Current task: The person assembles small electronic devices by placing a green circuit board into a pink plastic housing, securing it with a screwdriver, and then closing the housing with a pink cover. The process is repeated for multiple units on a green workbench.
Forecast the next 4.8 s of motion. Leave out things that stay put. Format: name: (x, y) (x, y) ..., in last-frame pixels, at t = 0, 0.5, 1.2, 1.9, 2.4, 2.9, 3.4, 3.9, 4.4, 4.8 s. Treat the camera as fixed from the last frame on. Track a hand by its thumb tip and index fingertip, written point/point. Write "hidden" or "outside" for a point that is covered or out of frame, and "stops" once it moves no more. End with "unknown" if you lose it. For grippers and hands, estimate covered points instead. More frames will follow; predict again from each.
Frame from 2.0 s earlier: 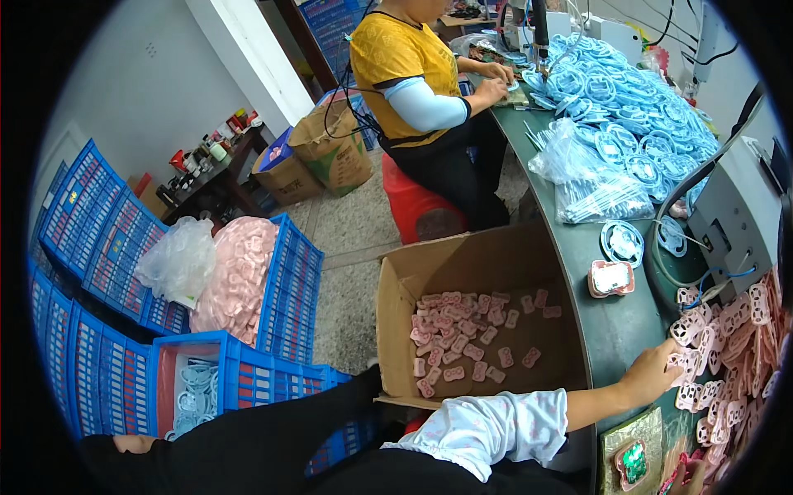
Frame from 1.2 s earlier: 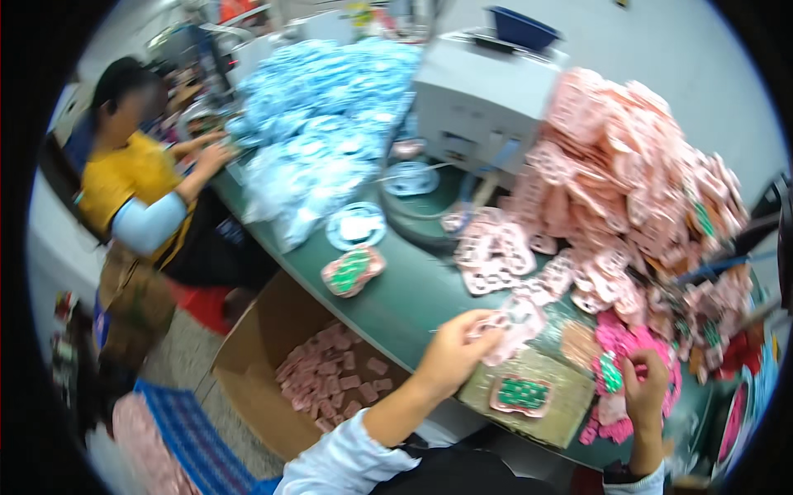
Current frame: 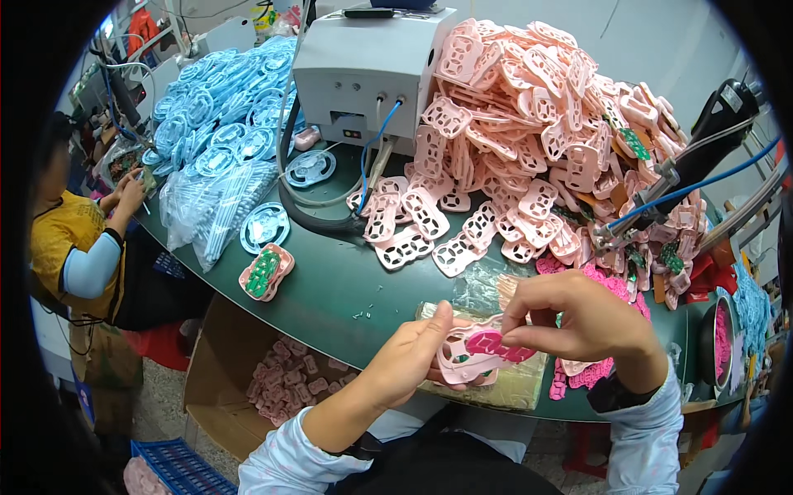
pink perforated front cover: (471, 353) (486, 363) (490, 367) hidden hidden (465, 358) (476, 398) (475, 318) (492, 381) (490, 384)
magenta button pad: (498, 345) (482, 359) (488, 362) hidden hidden (465, 368) (482, 404) (476, 315) (493, 377) (490, 384)
pink housing with green circuit board: (471, 377) (471, 377) (471, 377) (471, 377) (471, 377) (471, 377) (471, 377) (471, 377) (471, 358) (487, 361)
left hand: (441, 301)/(482, 332) (482, 358)/(491, 345) (482, 377)/(493, 357) (442, 352)/(451, 336) (390, 327)/(410, 317) (434, 354)/(450, 352) (465, 398)/(482, 374) (454, 325)/(461, 305) (449, 396)/(460, 343) (453, 401)/(466, 352)
right hand: (509, 343)/(512, 332) (491, 343)/(494, 315) (504, 353)/(503, 354) (443, 340)/(445, 322) (442, 357)/(444, 351) (505, 366)/(496, 359) (501, 384)/(496, 376) (504, 343)/(500, 330) (519, 375)/(517, 369) (518, 379)/(516, 368)

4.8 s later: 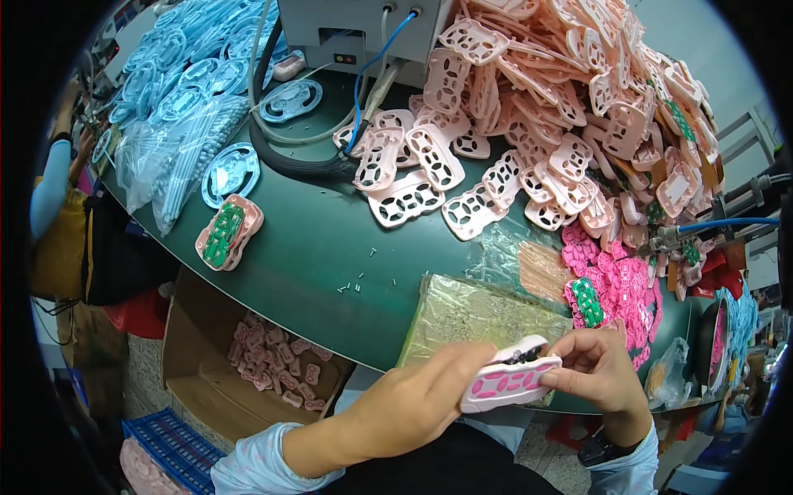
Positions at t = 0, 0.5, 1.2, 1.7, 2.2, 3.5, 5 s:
pink perforated front cover: (511, 384) (498, 380) (499, 380) (499, 383) (517, 376) (494, 365) (499, 355)
magenta button pad: (511, 384) (501, 384) (503, 385) (495, 388) hidden (503, 354) hidden
pink housing with green circuit board: (511, 355) (495, 361) (499, 366) (501, 371) (518, 369) (487, 385) (500, 346)
black electric screwdriver: (762, 198) (762, 198) (762, 198) (762, 198) (762, 198) (762, 198) (725, 304)
left hand: (463, 399)/(488, 346) (466, 398)/(470, 346) (468, 389)/(476, 348) (495, 394)/(498, 355) (502, 388)/(509, 353) (495, 354)/(499, 378) (483, 373)/(508, 330)
right hand: (543, 379)/(540, 362) (538, 381)/(554, 339) (533, 378)/(520, 343) (517, 371)/(520, 345) (541, 377)/(524, 343) (518, 392)/(524, 361) unknown

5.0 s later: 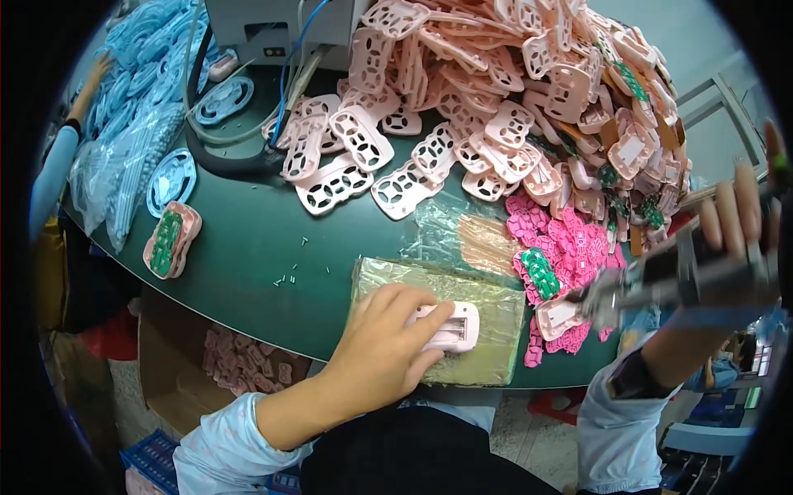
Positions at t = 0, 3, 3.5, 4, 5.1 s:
pink perforated front cover: (446, 337) (435, 320) (435, 321) (449, 365) hidden
pink housing with green circuit board: (446, 327) (439, 316) (440, 319) (445, 349) hidden
black electric screwdriver: (694, 266) hidden (340, 477) (748, 157) (718, 106)
left hand: (433, 356)/(451, 309) (484, 362)/(485, 312) (491, 375)/(495, 326) (414, 403)/(436, 351) (195, 386)/(190, 363)

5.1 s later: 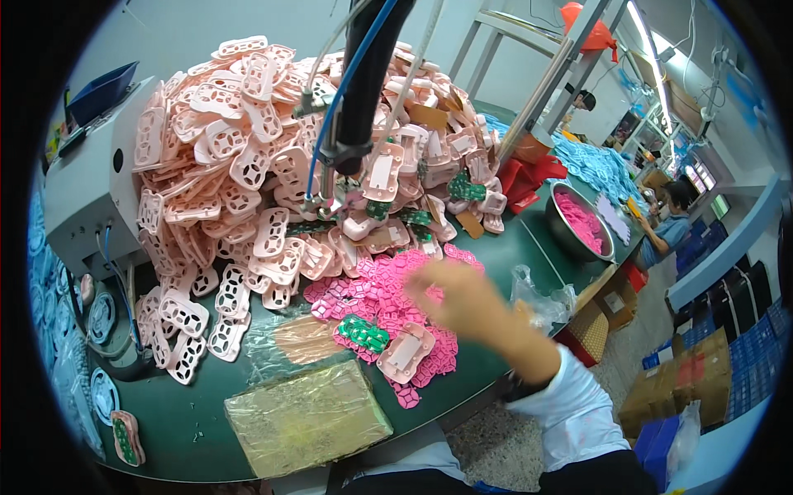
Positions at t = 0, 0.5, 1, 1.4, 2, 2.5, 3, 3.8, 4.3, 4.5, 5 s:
pink back housing with wires: (383, 171) (383, 171) (447, 171) (446, 296) (277, 415) (281, 414) (269, 402) (311, 435) (304, 436) (306, 440) (327, 444)
green circuit board with brown back: hidden hidden (423, 218) (395, 325) (342, 461) (329, 458) (330, 439) (305, 387) (282, 408) (283, 414) (319, 427)
left hand: outside outside/(233, 482) (256, 489)/(249, 474) (300, 468)/(288, 439) (306, 448)/(291, 409) (308, 437)/(292, 420) (292, 432)/(261, 403) (297, 439)/(285, 415) (288, 436)/(271, 417) (286, 438)/(272, 424) (303, 443)/(297, 429)
right hand: (408, 299)/(406, 282) (406, 186)/(415, 194) (443, 182)/(441, 185) (450, 310)/(452, 300) (308, 428)/(297, 392) (284, 416)/(264, 396) (297, 386)/(270, 368) (314, 377)/(312, 382) (315, 433)/(307, 412) (334, 428)/(324, 420) (364, 444)/(353, 430)

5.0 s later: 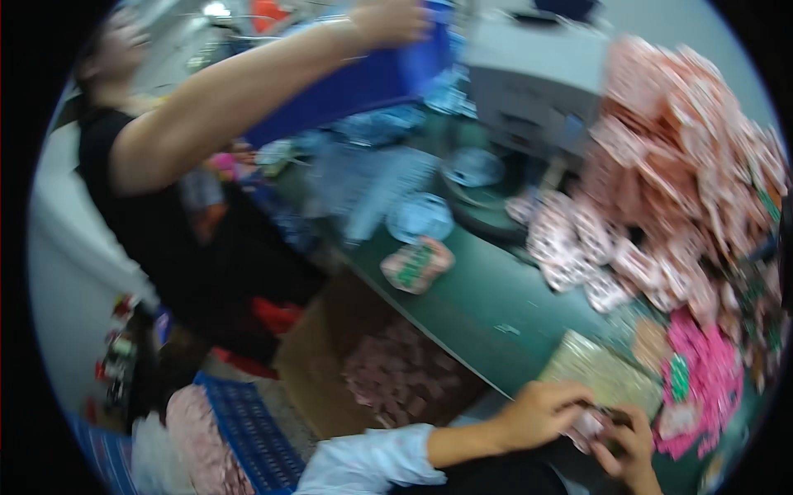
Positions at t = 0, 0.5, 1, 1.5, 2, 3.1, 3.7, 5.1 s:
pink back housing with wires: (587, 427) (584, 424) (582, 420) (579, 417) (573, 421) (585, 418) (567, 430) (579, 407)
green circuit board with brown back: (601, 412) (593, 390) (578, 416) (559, 442) (560, 454) (579, 445) (581, 418) (574, 434)
left hand: (574, 411)/(585, 399) (569, 397)/(579, 382) (566, 401)/(575, 389) (545, 426)/(561, 423) (536, 442)/(558, 437) (552, 439)/(571, 429) (553, 442)/(586, 396) (547, 434)/(562, 423)
right hand: (588, 449)/(600, 433) (594, 432)/(603, 411) (596, 424)/(600, 414) (591, 437)/(595, 425) (594, 435)/(603, 424) (611, 428)/(613, 413) (591, 445)/(598, 424) (592, 437)/(602, 412)

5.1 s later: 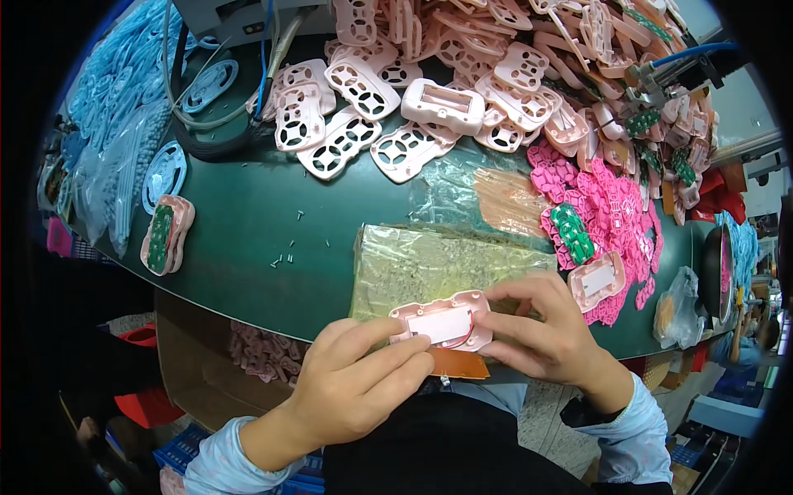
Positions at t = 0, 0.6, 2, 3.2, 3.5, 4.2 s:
pink back housing with wires: (441, 323) (442, 324) (447, 301) (445, 313) (445, 310) (453, 329)
green circuit board with brown back: (451, 364) (461, 373) (458, 342) (464, 370) (468, 363) (458, 306)
left hand: (412, 376)/(424, 358) (419, 385)/(436, 363) (430, 339)/(439, 323) (439, 373)/(460, 350) (418, 372)/(448, 349) (430, 328)/(441, 280)
right hand: (485, 349)/(479, 319) (489, 350)/(479, 337) (488, 342)/(480, 326) (492, 345)/(487, 334) (488, 343)/(488, 331) (500, 335)/(481, 312)

